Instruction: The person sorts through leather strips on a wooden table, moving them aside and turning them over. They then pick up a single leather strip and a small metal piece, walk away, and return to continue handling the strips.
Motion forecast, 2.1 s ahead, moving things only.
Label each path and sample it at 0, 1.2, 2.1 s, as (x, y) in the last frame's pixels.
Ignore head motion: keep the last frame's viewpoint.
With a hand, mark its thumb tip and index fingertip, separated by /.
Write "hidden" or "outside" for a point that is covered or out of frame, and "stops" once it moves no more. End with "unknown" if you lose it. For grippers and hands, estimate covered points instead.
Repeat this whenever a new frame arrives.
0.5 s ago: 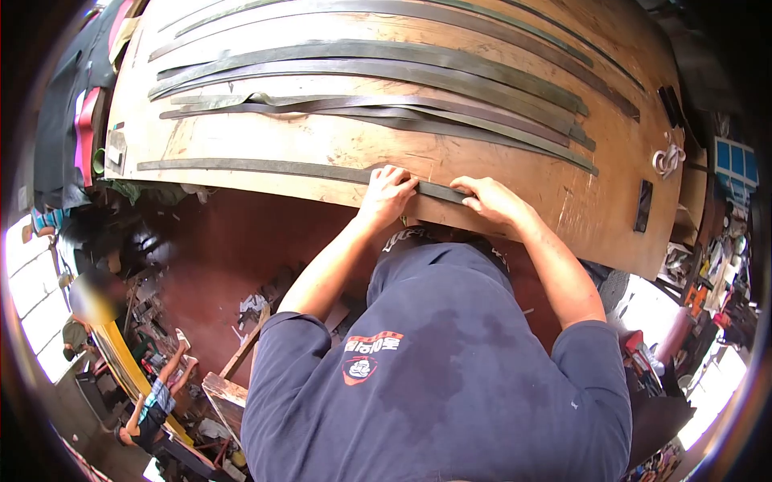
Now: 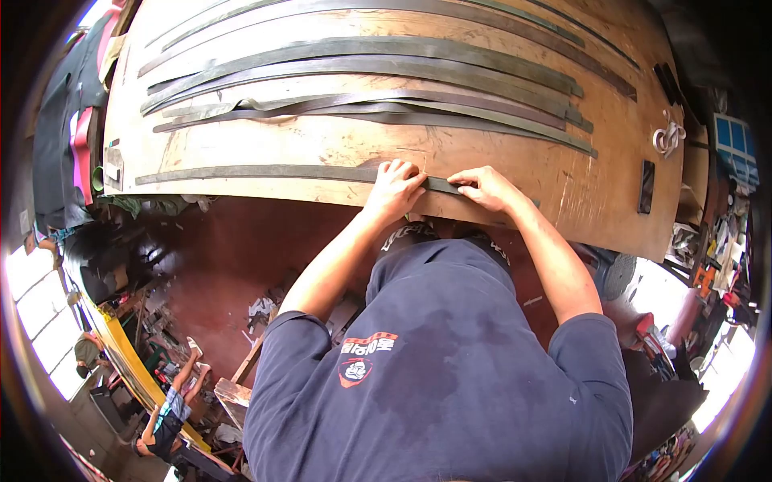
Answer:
left hand: (420, 193)/(425, 176) (433, 193)/(437, 179) (439, 193)/(442, 181)

